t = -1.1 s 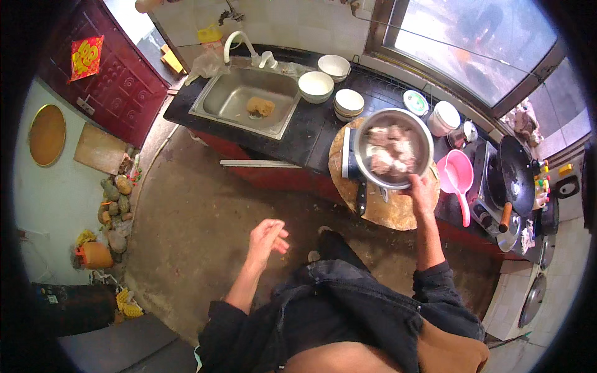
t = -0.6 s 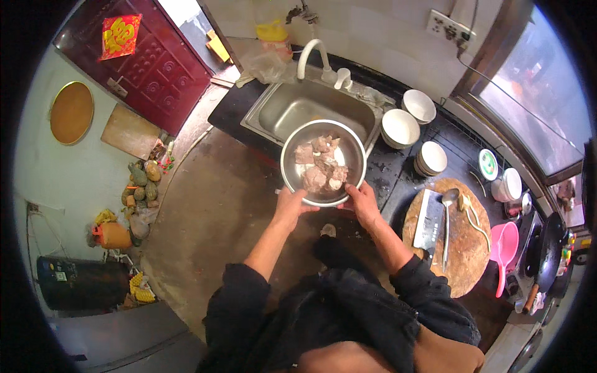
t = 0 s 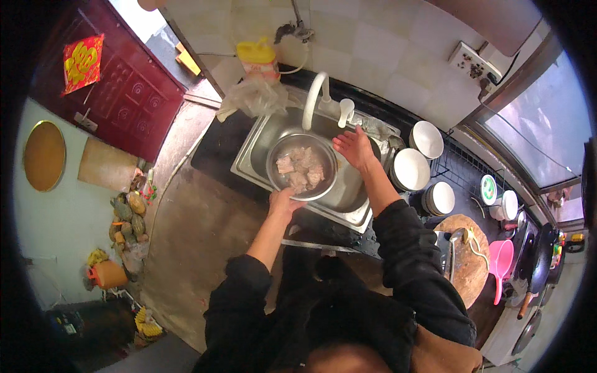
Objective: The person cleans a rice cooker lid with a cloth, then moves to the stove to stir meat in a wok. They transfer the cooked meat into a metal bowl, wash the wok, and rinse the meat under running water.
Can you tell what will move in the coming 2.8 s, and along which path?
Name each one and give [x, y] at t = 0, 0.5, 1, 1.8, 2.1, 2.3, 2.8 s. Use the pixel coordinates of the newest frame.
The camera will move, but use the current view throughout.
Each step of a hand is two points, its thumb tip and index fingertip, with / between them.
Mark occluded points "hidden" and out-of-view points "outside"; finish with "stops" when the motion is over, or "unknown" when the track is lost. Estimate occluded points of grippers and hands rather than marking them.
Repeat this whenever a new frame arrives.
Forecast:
metal bowl: [301, 167] [312, 151] [316, 152] [313, 158] stops
pile of meat chunks: [300, 168] [310, 153] [314, 154] [309, 163] stops
left hand: [292, 190]/[292, 184] [299, 171]/[298, 162] [303, 170]/[300, 160] [295, 176]/[298, 166] [296, 175]/[299, 165] [297, 176]/[300, 168] [299, 176]/[303, 168]
right hand: [356, 126]/[343, 134] [353, 122]/[350, 122] [334, 146]/[334, 141] [319, 155]/[319, 143] [314, 162]/[320, 149] [312, 169]/[318, 154] [313, 157]/[320, 150]

